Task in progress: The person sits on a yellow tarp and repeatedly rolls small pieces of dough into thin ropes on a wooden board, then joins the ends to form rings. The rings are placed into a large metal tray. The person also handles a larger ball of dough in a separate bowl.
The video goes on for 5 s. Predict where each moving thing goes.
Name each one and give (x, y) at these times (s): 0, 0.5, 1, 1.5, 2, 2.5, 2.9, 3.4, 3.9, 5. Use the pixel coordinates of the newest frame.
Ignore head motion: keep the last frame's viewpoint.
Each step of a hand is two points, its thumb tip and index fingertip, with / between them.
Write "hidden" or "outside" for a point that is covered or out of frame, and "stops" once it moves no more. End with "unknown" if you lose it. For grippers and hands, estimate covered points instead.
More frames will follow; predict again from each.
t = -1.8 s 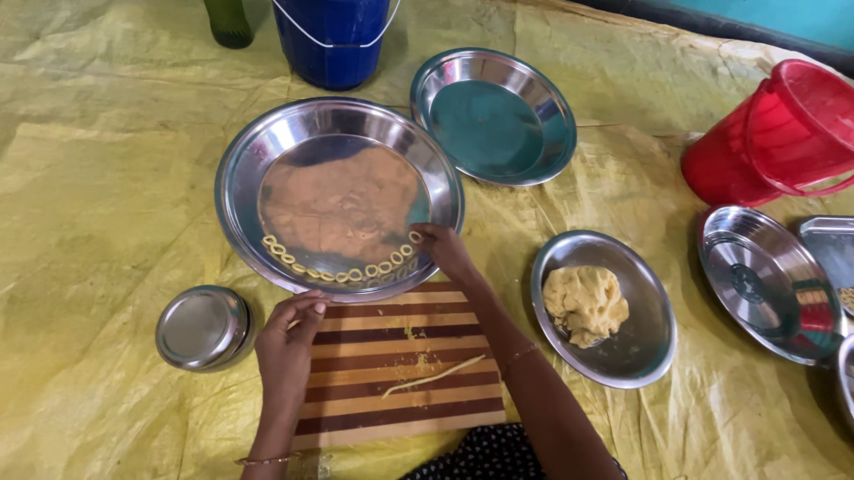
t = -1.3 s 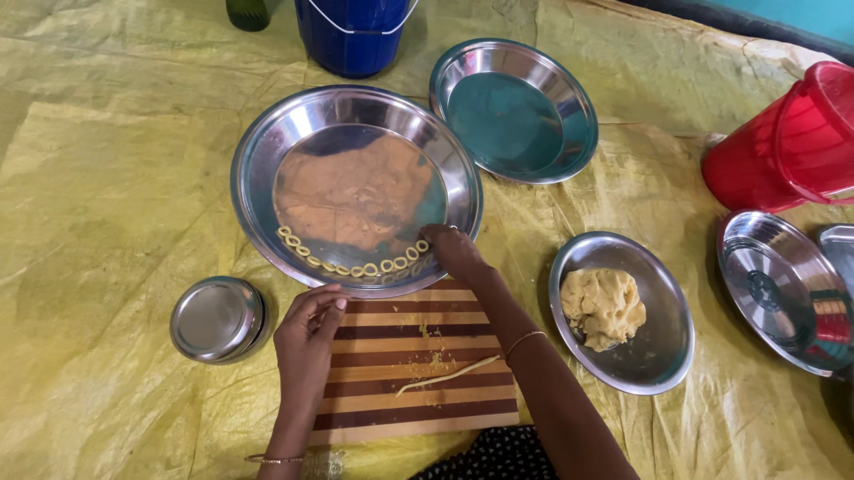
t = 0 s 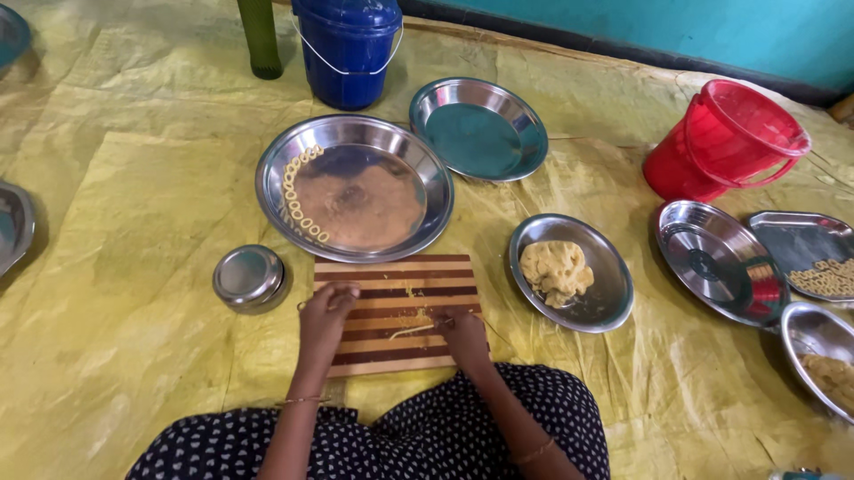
thin dough rope: (427, 327) (430, 328) (422, 321) (427, 332) (418, 331) (411, 326) (415, 319) (411, 323) (405, 332) (411, 330)
left hand: (356, 292)/(359, 289) (358, 316)/(364, 310) (355, 306)/(360, 301) (354, 306)/(359, 302) (380, 311)/(385, 313) (398, 331)/(410, 334) (395, 341)/(402, 340) (394, 330)/(398, 334) (397, 331)/(398, 329) (399, 332)/(402, 326)
right hand: (438, 324)/(436, 315) (393, 368)/(397, 329) (373, 378)/(382, 327) (382, 367)/(390, 321) (416, 332)/(417, 329) (415, 328)/(414, 323) (423, 321)/(422, 317) (416, 329)/(413, 322) (407, 337)/(406, 327) (409, 335)/(411, 323)

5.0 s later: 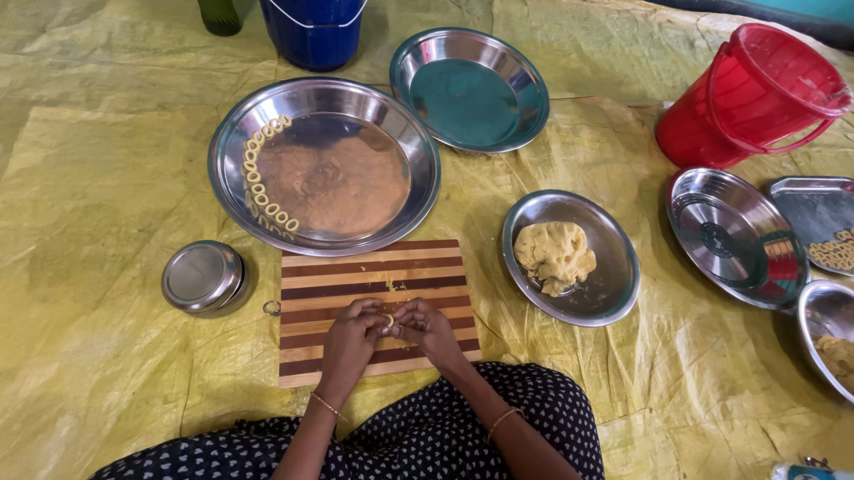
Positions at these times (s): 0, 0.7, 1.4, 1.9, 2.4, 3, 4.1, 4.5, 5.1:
thin dough rope: (396, 325) (397, 326) (405, 333) (404, 335) (401, 337) (401, 338) (395, 346) stops
small dough ring: (387, 321) (386, 323) (362, 307) (360, 310) (363, 307) (360, 308) (380, 318) (325, 231) (313, 238)
left hand: (383, 329)/(387, 321) (384, 329)/(385, 323) (359, 306)/(363, 310) (360, 310)/(362, 305) (362, 308)/(366, 304) (359, 305)/(364, 309) (326, 298)/(328, 291) (310, 300)/(309, 290) (312, 297)/(312, 286)
right hand: (395, 331)/(397, 317) (396, 329)/(398, 316) (386, 356)/(368, 351) (383, 357)/(368, 351) (381, 356)/(368, 348) (380, 356)/(367, 347) (385, 322)/(372, 306) (329, 245)/(321, 222) (328, 248)/(313, 226)

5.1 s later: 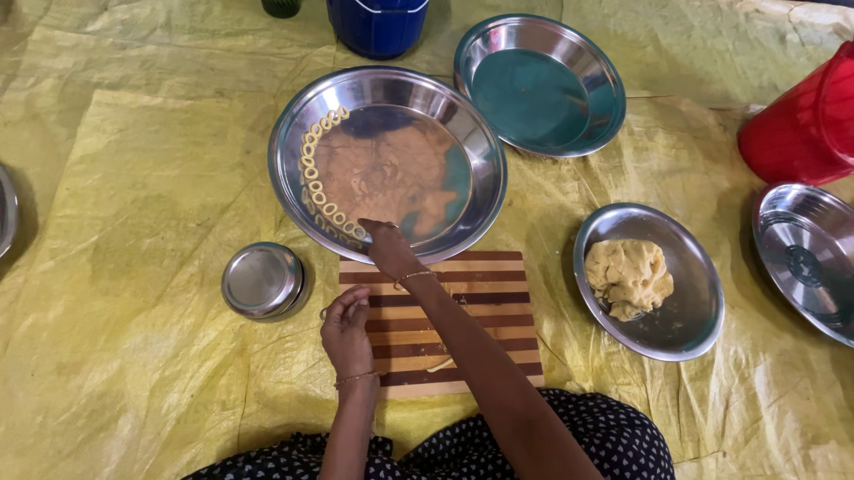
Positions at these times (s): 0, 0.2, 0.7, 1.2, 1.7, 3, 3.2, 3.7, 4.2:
thin dough rope: (446, 363) (446, 363) (446, 363) (446, 363) (446, 363) (447, 359) (443, 343) (445, 361) (460, 330)
left hand: (364, 301)/(364, 289) (364, 301)/(364, 290) (444, 321)/(455, 297) outside (451, 356)/(443, 342) (329, 283)/(331, 273) stops
right hand: (376, 243)/(360, 218) (379, 240)/(364, 218) (437, 240)/(433, 208) (715, 224)/(748, 183) (494, 315)/(496, 276) (445, 337)/(449, 294) (426, 299)/(435, 260) (432, 335)/(436, 292) (388, 310)/(395, 269)

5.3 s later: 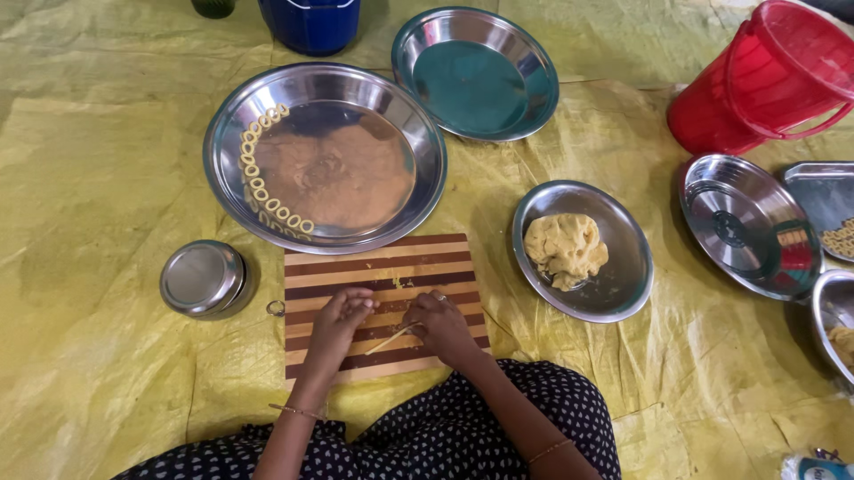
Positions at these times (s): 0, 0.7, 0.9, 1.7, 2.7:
thin dough rope: (396, 335) (406, 303) (404, 299) (399, 322) (406, 326)
left hand: (371, 302)/(375, 295) (379, 324)/(395, 330) (378, 326)/(390, 332) (383, 324)/(383, 317) (371, 318)/(368, 314)
right hand: (407, 335)/(407, 326) (419, 306)/(409, 298) (417, 302)/(408, 292) (398, 320)/(397, 314) (402, 316)/(397, 311)

